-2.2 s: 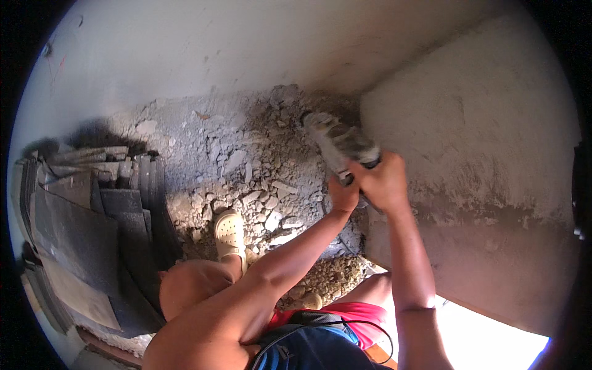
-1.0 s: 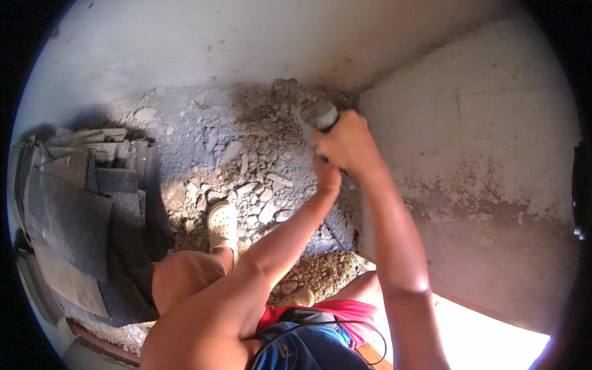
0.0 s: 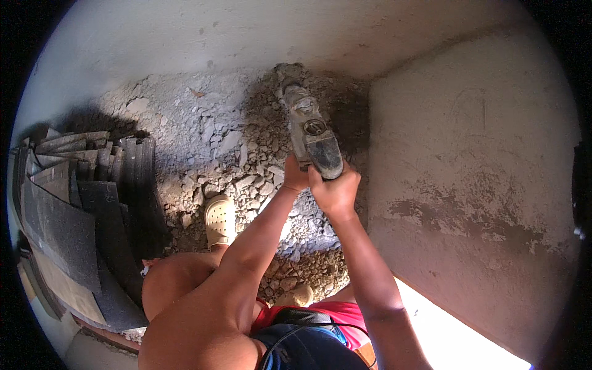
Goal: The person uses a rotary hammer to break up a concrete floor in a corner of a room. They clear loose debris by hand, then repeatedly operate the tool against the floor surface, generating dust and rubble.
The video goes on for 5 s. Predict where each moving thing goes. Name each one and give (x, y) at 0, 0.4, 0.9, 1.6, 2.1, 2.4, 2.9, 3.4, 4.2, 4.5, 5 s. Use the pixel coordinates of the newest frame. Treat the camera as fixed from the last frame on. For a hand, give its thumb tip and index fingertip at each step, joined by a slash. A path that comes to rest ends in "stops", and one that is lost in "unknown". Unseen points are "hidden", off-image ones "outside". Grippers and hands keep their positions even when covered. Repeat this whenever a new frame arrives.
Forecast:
dusty grey and black rotary hammer: (311, 130) (312, 124) (330, 159) (326, 115) (317, 133) (338, 135) (326, 62) (294, 32) (292, 36) (284, 38) (298, 73)
left hand: (324, 163)/(318, 149) (323, 153)/(316, 141) (331, 186)/(313, 161) (339, 145)/(327, 134) (340, 161)/(334, 151) (355, 163)/(342, 151) (345, 69)/(339, 74) (304, 24)/(312, 39) (301, 26)/(309, 36) (295, 29)/(304, 37) (315, 79)/(313, 81)
right hand: (314, 165)/(325, 158) (317, 149)/(328, 144) (336, 189)/(336, 189) (334, 135)/(346, 133) (327, 166)/(338, 160) (347, 163)/(357, 152) (318, 26)/(330, 38) outside/(268, 1) (253, 6)/(262, 11) (247, 12)/(257, 17) (280, 48)/(297, 56)

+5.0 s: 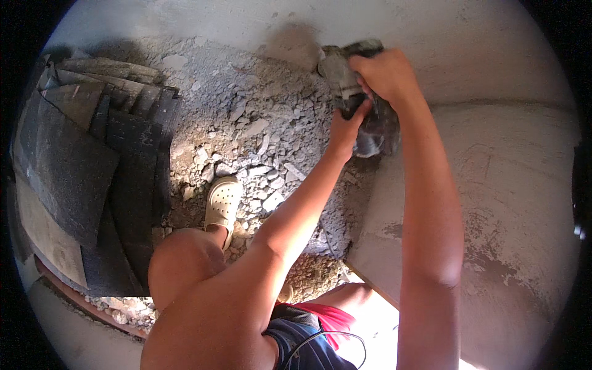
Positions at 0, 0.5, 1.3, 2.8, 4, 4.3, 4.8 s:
dusty grey and black rotary hammer: (356, 90) (413, 104) (377, 101) (325, 131) (377, 82) (373, 62) (351, 68)
left hand: (369, 100)/(361, 100) (431, 131)/(410, 124) (397, 112)/(386, 107) (346, 139)/(345, 135) (395, 94)/(382, 93) (394, 64)/(383, 65) (371, 79)/(366, 77)
right hand: (354, 63)/(364, 75) (434, 75)/(439, 90) (380, 73)/(396, 90) (290, 130)/(295, 124) (376, 49)/(385, 65) (368, 24)/(377, 36) (343, 43)/(357, 51)

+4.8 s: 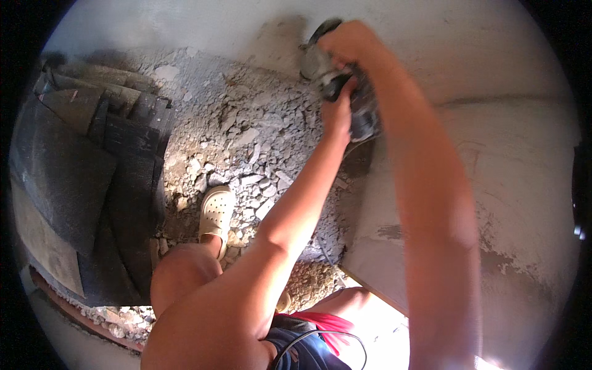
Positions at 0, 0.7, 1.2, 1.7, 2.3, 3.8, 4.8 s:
dusty grey and black rotary hammer: (335, 76) (373, 140) (386, 138) (375, 118) (377, 161) (354, 131) (364, 128)
left hand: (354, 85)/(349, 83) (396, 164)/(367, 150) (395, 167)/(367, 151) (388, 138)/(353, 133) (392, 190)/(368, 173) (368, 150)/(354, 143) (377, 152)/(364, 146)
right hand: (327, 52)/(340, 59) (398, 136)/(403, 142) (412, 136)/(410, 145) (402, 104)/(401, 111) (402, 170)/(404, 179) (367, 128)/(375, 137) (381, 122)/(385, 139)

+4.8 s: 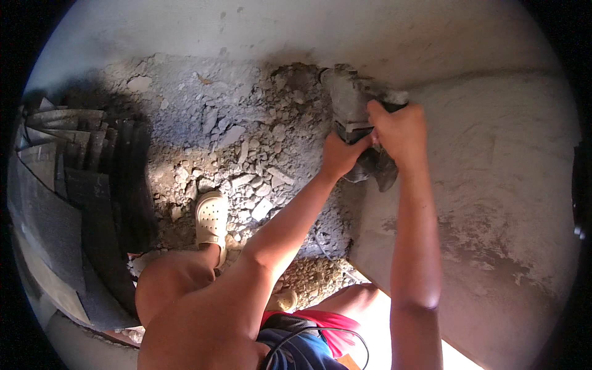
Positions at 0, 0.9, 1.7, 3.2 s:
dusty grey and black rotary hammer: (357, 111) (375, 136) (362, 128) (433, 182)
left hand: (375, 138)/(361, 130) (379, 164)/(361, 140) (363, 152)/(345, 135) (430, 199)/(418, 203)
right hand: (375, 103)/(382, 123) (392, 144)/(390, 152) (373, 131)/(375, 145) (426, 207)/(434, 199)

